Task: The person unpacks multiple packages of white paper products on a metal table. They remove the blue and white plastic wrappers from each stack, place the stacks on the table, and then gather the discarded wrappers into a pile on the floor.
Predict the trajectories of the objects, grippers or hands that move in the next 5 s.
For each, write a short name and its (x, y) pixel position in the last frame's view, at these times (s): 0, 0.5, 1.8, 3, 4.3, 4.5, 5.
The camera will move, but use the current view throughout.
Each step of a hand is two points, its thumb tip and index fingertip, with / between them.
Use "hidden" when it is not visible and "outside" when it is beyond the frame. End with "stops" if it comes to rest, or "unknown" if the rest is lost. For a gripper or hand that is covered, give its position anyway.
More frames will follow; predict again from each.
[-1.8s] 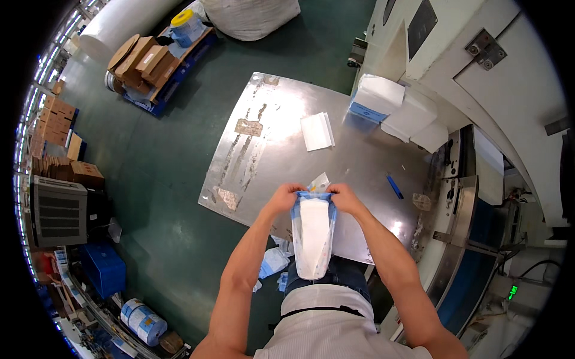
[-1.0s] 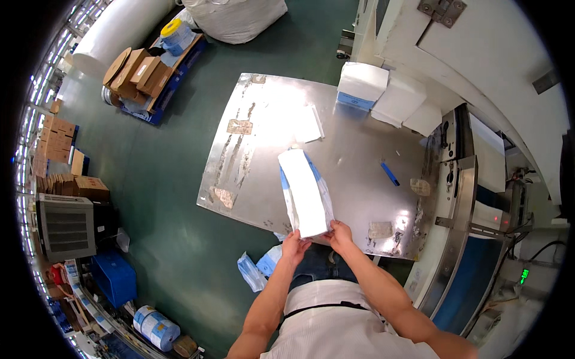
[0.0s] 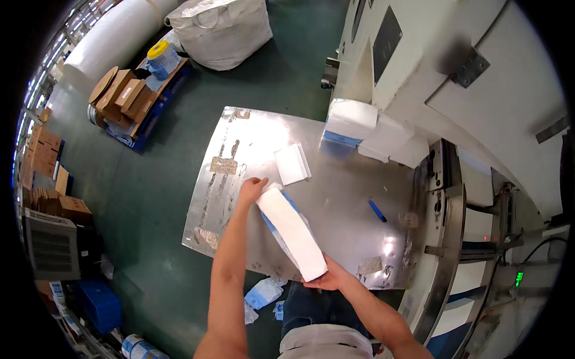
long white paper stack: (292, 233) (298, 270) (298, 266) (320, 262) stops
blue and white plastic wrapper: (276, 234) (297, 247) (288, 241) (294, 240) (294, 240) (293, 237) (281, 240)
small white paper stack: (411, 150) (411, 150) (411, 150) (405, 150) (365, 255) (353, 245) (340, 245)
left hand: (267, 183)/(261, 186) (267, 265)/(262, 256) (267, 266)/(254, 256) (269, 330)/(264, 331) (304, 260)/(297, 255) (276, 251)/(267, 239) (332, 227)/(325, 222)
right hand: (319, 252)/(304, 261) (327, 269)/(335, 264) (325, 255)/(333, 241) (412, 143)/(409, 135) (362, 255)/(361, 249) (355, 246)/(359, 239) (339, 247)/(337, 244)

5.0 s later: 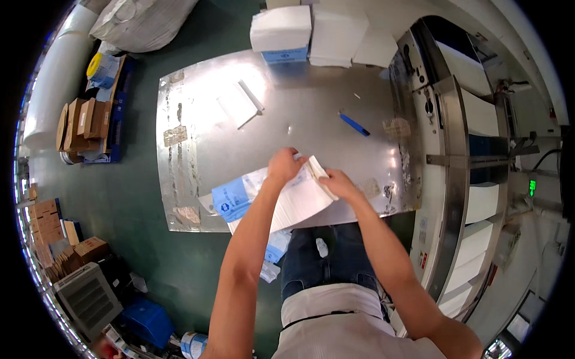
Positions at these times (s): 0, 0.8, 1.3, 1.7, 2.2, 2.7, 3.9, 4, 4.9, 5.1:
long white paper stack: (295, 205) (281, 203) (265, 209) (310, 208) (331, 201) (473, 206) hidden hidden hidden hidden
blue and white plastic wrapper: (254, 190) (246, 189) (251, 178) (251, 178) (251, 178) (251, 178) (251, 178) (251, 178) (293, 311) (287, 325)
left hand: (305, 158)/(297, 155) (271, 145)/(269, 148) (241, 220)/(233, 217) (283, 219)/(266, 202) (285, 223)/(277, 209) (379, 219)/(371, 196) (368, 223)/(357, 211) (330, 214)/(314, 197) (301, 317)/(303, 317) (295, 329)/(297, 330)
right hand: (322, 178)/(320, 176) (305, 194)/(318, 172) (306, 194)/(317, 167) (353, 199)/(363, 174) (362, 205)/(374, 184) (444, 221)/(470, 197) (417, 228)/(418, 221) (392, 229)/(392, 219) (287, 250)/(283, 247) (302, 253)/(299, 246)

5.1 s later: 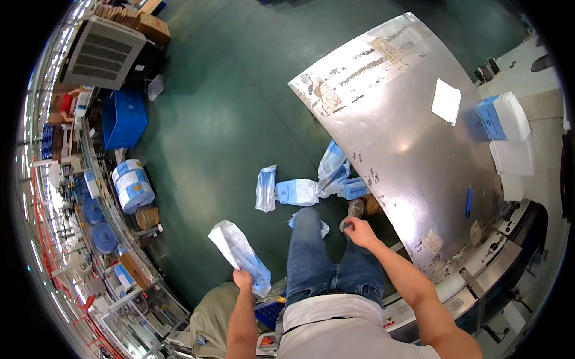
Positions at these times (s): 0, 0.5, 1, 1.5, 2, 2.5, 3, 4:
blue and white plastic wrapper: (240, 256) (230, 186) (257, 180) (249, 159) (264, 181) (260, 189) (247, 187) (230, 234)
blue and white plastic wrapper: (266, 188) (266, 188) (271, 185) (262, 176) (279, 178) (266, 193) (255, 195) (225, 227)
blue and white plastic wrapper: (296, 192) (296, 192) (296, 192) (296, 192) (296, 192) (296, 192) (330, 166) (256, 205)
blue and white plastic wrapper: (322, 228) (322, 228) (322, 228) (322, 228) (322, 228) (314, 228) (345, 173) (270, 215)
blue and white plastic wrapper: (331, 160) (331, 160) (331, 160) (331, 157) (327, 151) (285, 167) (284, 172) (243, 220)
blue and white plastic wrapper: (334, 182) (334, 182) (334, 182) (334, 182) (330, 185) (283, 220) (275, 222) hidden
blue and white plastic wrapper: (354, 188) (354, 188) (365, 187) (347, 158) (342, 152) (276, 192) (270, 203) hidden
left hand: (241, 266)/(239, 267) (225, 196)/(221, 190) (274, 198)/(259, 190) (256, 179)/(255, 176) (283, 186)/(284, 188) (274, 203)/(270, 200) (259, 206)/(257, 205) (246, 235)/(236, 232)
right hand: (345, 229)/(347, 222) (358, 204)/(368, 205) (374, 196)/(380, 196) (343, 165)/(351, 162) (331, 166)/(347, 162) (298, 219)/(301, 212) (328, 180)/(332, 174) (243, 233)/(246, 233)

